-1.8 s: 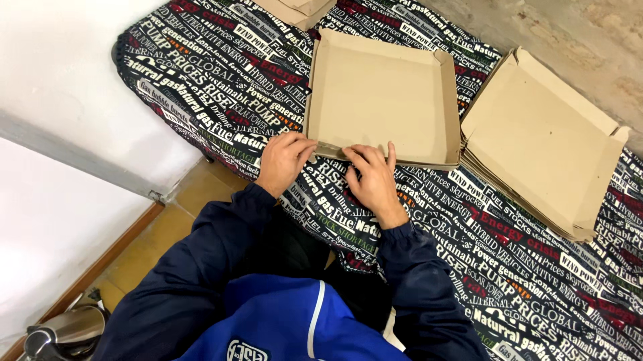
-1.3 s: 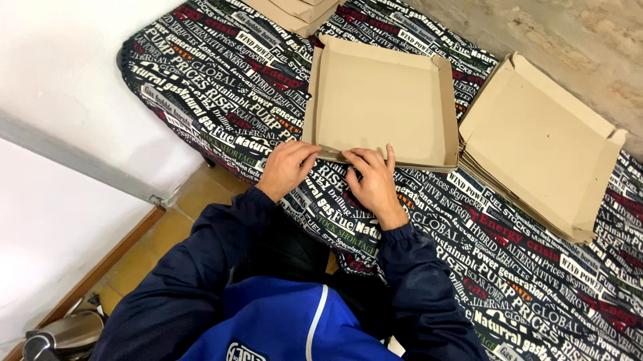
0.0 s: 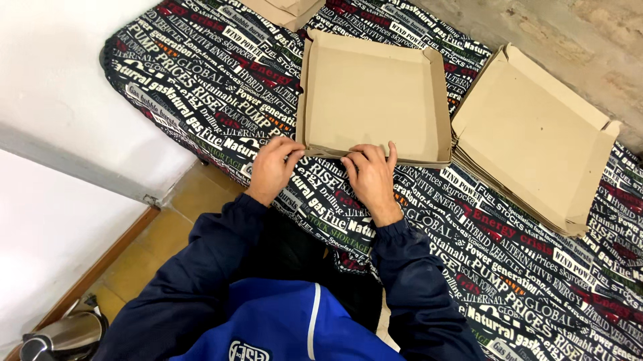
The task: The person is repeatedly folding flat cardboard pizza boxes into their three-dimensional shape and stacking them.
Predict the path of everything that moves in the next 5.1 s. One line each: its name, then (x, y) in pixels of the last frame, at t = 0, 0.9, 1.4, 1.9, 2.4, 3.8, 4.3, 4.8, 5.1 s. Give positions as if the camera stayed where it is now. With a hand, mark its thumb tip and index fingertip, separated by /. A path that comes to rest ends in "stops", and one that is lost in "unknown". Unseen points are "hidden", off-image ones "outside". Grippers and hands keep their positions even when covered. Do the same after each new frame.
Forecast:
brown cardboard pizza box: (374, 98) (366, 115) (317, 96) (354, 87) (355, 88) (358, 88) (359, 88) (345, 101) (320, 112)
left hand: (304, 149)/(304, 150) (281, 137)/(284, 131) (280, 143)/(282, 139) (335, 164)/(344, 145) (269, 125)/(268, 120) (283, 120)/(289, 120) (274, 118)/(278, 101) (263, 117)/(282, 104) (246, 123)/(251, 124)
right hand: (342, 159)/(348, 160) (326, 172)/(332, 174) (355, 160)/(358, 158) (355, 160)/(358, 150) (354, 162)/(361, 145) (354, 164)/(360, 148) (367, 157)/(368, 146) (362, 165)/(355, 165) (368, 166)/(365, 166)

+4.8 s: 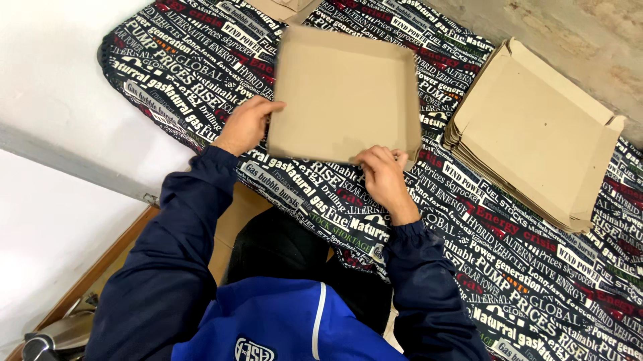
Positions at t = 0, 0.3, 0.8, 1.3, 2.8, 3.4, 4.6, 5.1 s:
brown cardboard pizza box: (346, 97) (320, 109) (311, 101) (352, 84) (346, 84) (350, 81) (355, 80) (357, 81)
left hand: (263, 114)/(281, 102) (245, 121)/(251, 122) (287, 161)/(283, 159) (350, 171)/(354, 141) (277, 147)/(274, 147) (286, 145)/(285, 145) (298, 146)/(294, 136) (297, 147)/(297, 136)
right hand: (363, 163)/(356, 162) (369, 163)/(366, 164) (360, 163)/(374, 137) (368, 160)/(372, 141) (302, 146)/(310, 145) (311, 144)/(316, 145) (321, 137)/(317, 129) (311, 134)/(296, 130)

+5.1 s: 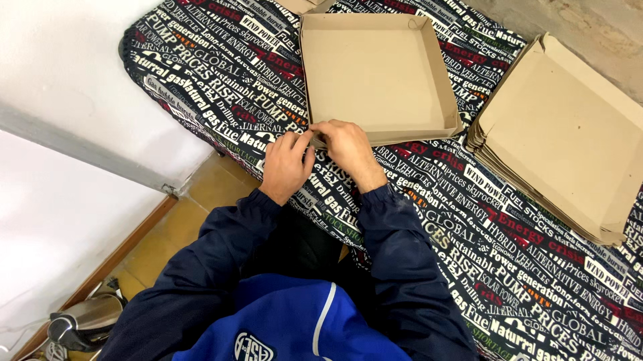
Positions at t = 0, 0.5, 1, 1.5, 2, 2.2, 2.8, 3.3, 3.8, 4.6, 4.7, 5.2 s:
brown cardboard pizza box: (377, 79) (378, 79) (371, 77) (385, 82) (380, 90) (379, 82) (371, 78) (368, 77) (378, 87) outside outside outside
left hand: (312, 145)/(312, 135) (312, 147)/(312, 135) (313, 147)/(312, 138) (324, 167)/(305, 138) (326, 166)/(305, 129) (331, 152)/(320, 125) (315, 126)/(305, 116) (330, 141)/(314, 117) (315, 146)/(310, 118) outside outside outside
right hand: (326, 133)/(311, 129) (327, 133)/(321, 136) (328, 104)/(323, 101) (511, 89)/(504, 96) (484, 137)/(475, 142) (478, 138)/(464, 143) (451, 130)/(463, 119) (440, 130)/(446, 116) (473, 139)/(474, 123) (476, 138)/(458, 132) (473, 136)/(456, 131) (470, 133)/(448, 129)

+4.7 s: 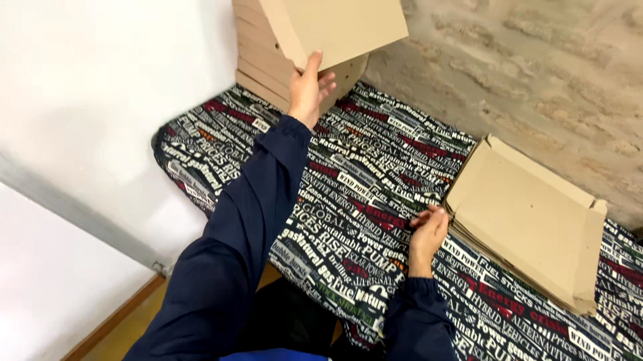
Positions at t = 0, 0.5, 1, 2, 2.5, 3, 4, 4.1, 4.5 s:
brown cardboard pizza box: (337, 22) outside outside (324, 69) stops
brown cardboard pizza box blank with dark specks: (527, 218) (527, 218) (527, 218) (527, 218) (527, 218) (528, 210) (502, 204) stops
left hand: (318, 53)/(314, 56) (332, 55)/(316, 38) (332, 23)/(321, 8) (410, 211)/(408, 193) (419, 218)/(419, 209) (418, 220)/(419, 212) (425, 211)/(422, 202) stops
right hand: (443, 211)/(428, 207) (439, 208)/(422, 205) (430, 207)/(412, 205) (423, 209)/(419, 207) (470, 237)/(489, 235) (484, 235)/(487, 235) (465, 235)/(468, 233) (465, 237)/(467, 232) (453, 237)/(466, 229)

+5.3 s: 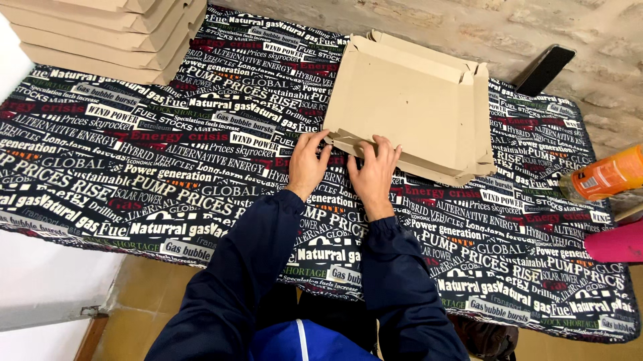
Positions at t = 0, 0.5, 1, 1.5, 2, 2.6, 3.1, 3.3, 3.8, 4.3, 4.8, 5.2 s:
brown cardboard pizza box blank with dark specks: (400, 105) (402, 105) (402, 104) (404, 104) (403, 104) (403, 105) (403, 105) (401, 107) (365, 114) (359, 109) (370, 93) (369, 95)
left hand: (328, 146)/(327, 131) (333, 152)/(344, 134) (324, 140)/(326, 133) (336, 143)/(341, 132) (329, 141)/(332, 133) (337, 140)/(336, 135) (340, 143)/(336, 141) (337, 142)/(333, 139) (288, 129)/(291, 109) (297, 132)/(299, 127) (361, 167)/(365, 164) (294, 133)/(304, 125)
right hand: (351, 157)/(360, 145) (351, 158)/(360, 148) (359, 150)/(365, 149) (361, 149)/(366, 149) (361, 147)/(367, 150) (355, 149)/(360, 151) (354, 150)/(359, 152) (353, 151)/(357, 152) (332, 170)/(335, 172) (346, 169)/(350, 171) (372, 154)/(369, 149) (366, 153)/(373, 142)

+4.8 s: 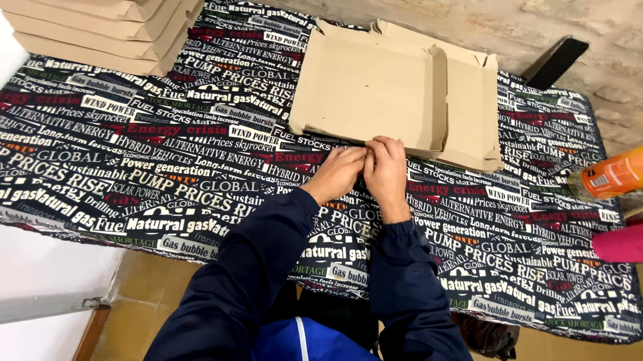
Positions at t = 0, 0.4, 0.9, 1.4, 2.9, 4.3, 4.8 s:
brown cardboard pizza box blank with dark specks: (370, 88) (369, 89) (369, 90) (372, 89) (387, 91) (371, 106) (355, 96)
left hand: (360, 165)/(364, 162) (291, 130)/(302, 121) (293, 123)/(293, 121) (304, 125)/(310, 122) (319, 145)/(322, 143) (291, 122)/(292, 101) (304, 133)/(308, 130)
right hand: (372, 152)/(368, 146) (365, 150)/(373, 139) (367, 150)/(376, 138) (367, 150)/(375, 138) (352, 153)/(355, 148) (336, 161)/(336, 162) (361, 161)/(363, 161)

